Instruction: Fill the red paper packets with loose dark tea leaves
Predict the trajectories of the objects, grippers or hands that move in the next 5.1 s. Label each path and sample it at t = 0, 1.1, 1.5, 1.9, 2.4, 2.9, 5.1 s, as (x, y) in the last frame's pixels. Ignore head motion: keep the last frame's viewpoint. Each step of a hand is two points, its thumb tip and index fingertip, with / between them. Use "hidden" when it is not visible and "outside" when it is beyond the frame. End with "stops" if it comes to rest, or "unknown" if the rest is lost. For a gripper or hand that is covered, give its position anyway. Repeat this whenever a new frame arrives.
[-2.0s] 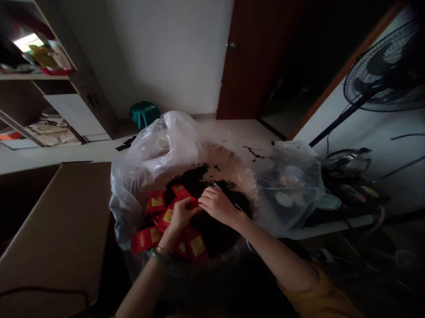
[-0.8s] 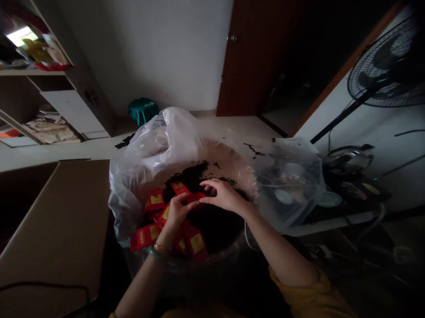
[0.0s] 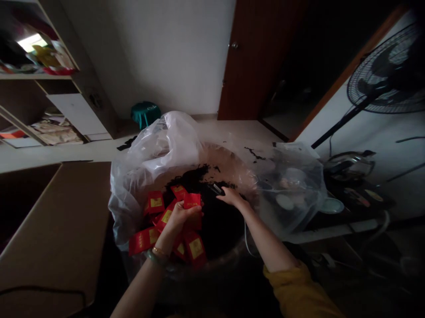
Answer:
black handheld heat sealer: (218, 189) (204, 200) (202, 203) (201, 204) (199, 205) (201, 203) (217, 198)
red paper packet: (193, 202) (193, 213) (192, 215) (194, 217) (194, 219) (195, 214) (147, 191)
left hand: (203, 207)/(199, 205) (202, 208)/(200, 205) (204, 209)/(201, 205) (201, 204)/(200, 203) (201, 205)/(200, 204) (205, 211)/(203, 207) (154, 191)/(151, 190)
right hand: (218, 197)/(220, 191) (209, 205)/(204, 196) (207, 210)/(202, 198) (207, 208)/(201, 200) (202, 208)/(198, 203) (204, 206)/(201, 200) (200, 216)/(200, 200)

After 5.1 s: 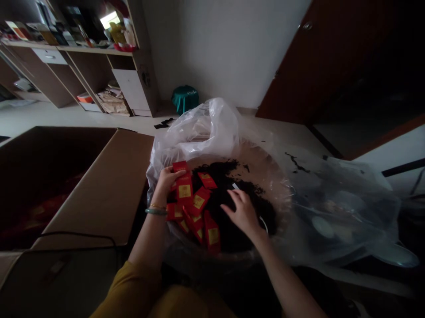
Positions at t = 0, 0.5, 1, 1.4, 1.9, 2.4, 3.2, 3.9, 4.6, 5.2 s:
bunch of red packets: (188, 200) (176, 209) (172, 210) (184, 197) (115, 183) hidden hidden hidden hidden hidden
bunch of red packets: (212, 236) (212, 236) (212, 236) (212, 236) (212, 236) (212, 236) (188, 227) (186, 214) (187, 197) (157, 202)
left hand: (187, 171)/(183, 169) (175, 205)/(171, 204) unknown
right hand: (223, 207)/(226, 192) (197, 223)/(191, 201) (206, 198)/(204, 190) (217, 190)/(218, 187) (160, 168)/(164, 164) (151, 183)/(148, 176) (216, 241)/(208, 220) (190, 216)/(202, 199) (185, 199)/(200, 186) (208, 184)/(200, 178)

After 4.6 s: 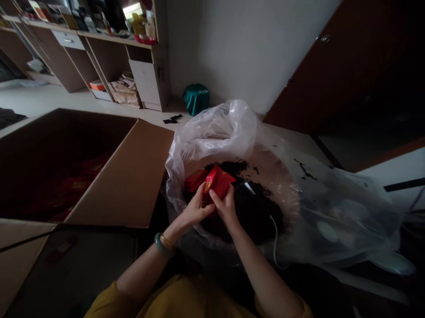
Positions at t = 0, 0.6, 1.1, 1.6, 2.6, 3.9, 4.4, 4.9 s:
bunch of red packets: (215, 187) (194, 187) hidden hidden hidden hidden hidden hidden
red paper packet: (225, 182) (225, 182) (219, 174) (226, 186) (222, 202) (221, 214) (217, 213) (215, 208)
stack of flat red packets: (195, 181) (195, 181) (195, 181) (196, 188) (201, 204) (195, 195) stops
left hand: (214, 204)/(210, 181) (185, 186)/(183, 183) unknown
right hand: (210, 189)/(221, 180) (234, 177)/(222, 172) (222, 177)/(226, 171) (232, 189)/(230, 184) (228, 209)/(223, 199) (230, 207)/(226, 200) (225, 206)/(223, 198) (223, 201)/(222, 193)

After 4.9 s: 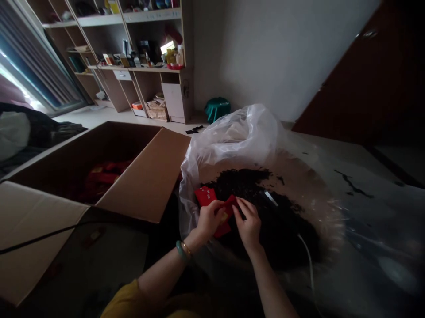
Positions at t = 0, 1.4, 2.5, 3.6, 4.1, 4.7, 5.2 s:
red paper packet: (225, 212) (228, 196) (218, 191) stops
red paper packet: hidden (250, 215) (251, 228) (227, 197) (228, 198) (230, 199) (234, 204)
left hand: (223, 209)/(226, 205) (233, 204)/(232, 204) (244, 232)/(256, 218) (231, 205)/(224, 188) unknown
right hand: (235, 206)/(234, 198) (246, 224)/(242, 215) (260, 225)/(243, 224) (238, 230)/(230, 210) (228, 218)/(228, 202) (232, 218)/(230, 208) (259, 189)/(257, 186)

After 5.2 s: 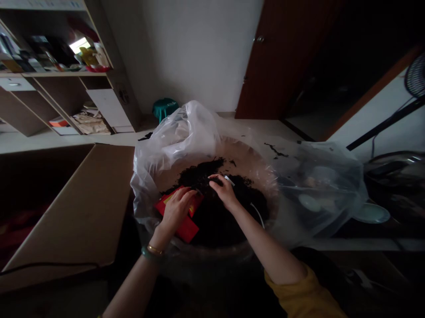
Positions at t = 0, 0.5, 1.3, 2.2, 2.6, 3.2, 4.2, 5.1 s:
red paper packet: (193, 204) (200, 202) (195, 203) (201, 203) (198, 200) (202, 191) (197, 202) (190, 206)
handful of dark tea leaves: (216, 182) (211, 179) (207, 183) (201, 182) hidden hidden hidden hidden
left hand: (191, 198)/(197, 192) (200, 189)/(204, 191) (201, 189)/(204, 191) (200, 192)/(205, 191) (196, 188)/(199, 187) (207, 198)/(200, 183) (201, 204)/(197, 196) (197, 206)/(191, 197)
right hand: (210, 182)/(209, 179) (212, 167)/(212, 168) (207, 188)/(202, 185) (205, 189)/(195, 183) (201, 189)/(194, 179) (202, 185)/(204, 192) (217, 210)/(206, 194) (215, 204)/(209, 201)

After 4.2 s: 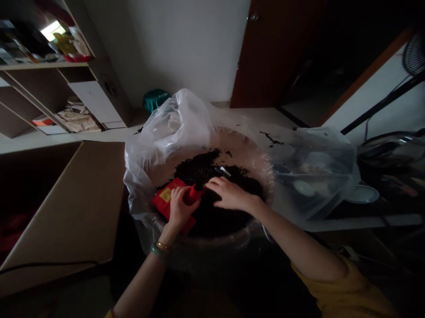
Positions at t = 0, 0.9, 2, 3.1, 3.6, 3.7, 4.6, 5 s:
red paper packet: (193, 195) (185, 200) (191, 192) (194, 190) (192, 192) (196, 192) (189, 189) (194, 195)
handful of dark tea leaves: hidden (209, 194) hidden hidden (198, 185) (200, 185) hidden hidden
left hand: (197, 197)/(192, 189) (192, 199)/(185, 191) (195, 198)/(192, 181) (199, 198)/(190, 172) (198, 197)/(192, 182) (200, 198)/(196, 185) (195, 194)/(188, 182) (200, 193)/(197, 191)
right hand: (213, 201)/(201, 187) (210, 196)/(205, 194) (196, 193)/(197, 196) (195, 194)/(200, 196) (200, 187)/(196, 180) (199, 193)/(193, 183) (189, 194)/(193, 196) (197, 190)/(193, 186)

